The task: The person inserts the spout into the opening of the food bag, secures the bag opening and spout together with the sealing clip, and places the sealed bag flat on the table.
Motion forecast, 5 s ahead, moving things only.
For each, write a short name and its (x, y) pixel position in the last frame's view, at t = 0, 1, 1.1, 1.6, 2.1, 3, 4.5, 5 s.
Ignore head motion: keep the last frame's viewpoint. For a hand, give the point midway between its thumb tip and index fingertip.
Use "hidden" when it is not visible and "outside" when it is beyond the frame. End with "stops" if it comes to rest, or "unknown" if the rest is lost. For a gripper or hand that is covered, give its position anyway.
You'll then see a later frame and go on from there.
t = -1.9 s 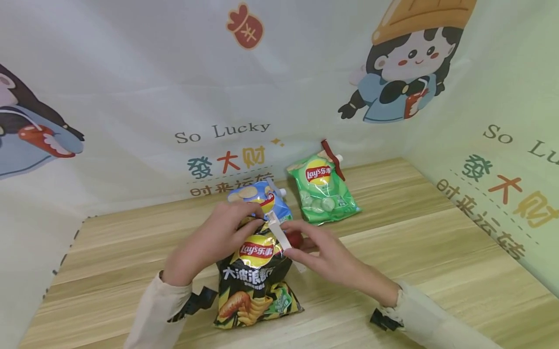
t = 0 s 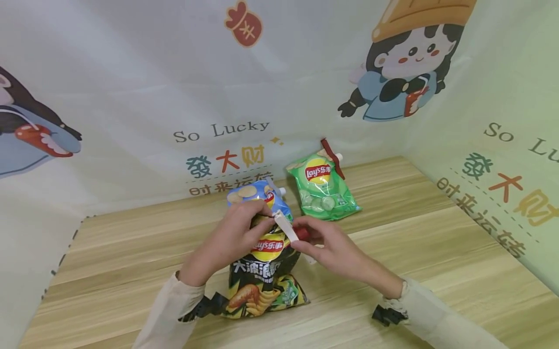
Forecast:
black Lay's chip bag: (262, 266) (267, 275) (266, 276) (267, 276) (267, 277) (270, 272) (207, 274) (171, 252)
white sealing clip with red spout: (290, 231) (294, 234) (294, 235) (293, 236) (294, 236) (296, 232) (237, 238) (195, 214)
left hand: (269, 217) (276, 223) (277, 224) (277, 225) (278, 225) (275, 217) (186, 253) (149, 237)
right hand: (282, 233) (280, 232) (280, 233) (280, 234) (281, 234) (284, 233) (249, 253) (209, 247)

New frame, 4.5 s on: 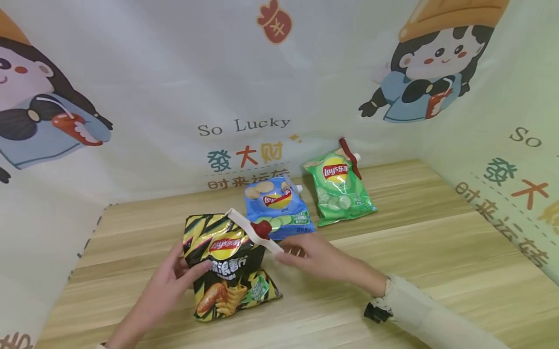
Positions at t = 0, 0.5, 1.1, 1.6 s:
black Lay's chip bag: (227, 265) (193, 241) (184, 208) hidden
white sealing clip with red spout: (256, 232) (217, 206) (205, 176) hidden
left hand: (207, 243) (173, 227) (164, 197) unknown
right hand: (268, 247) (229, 239) (212, 216) unknown

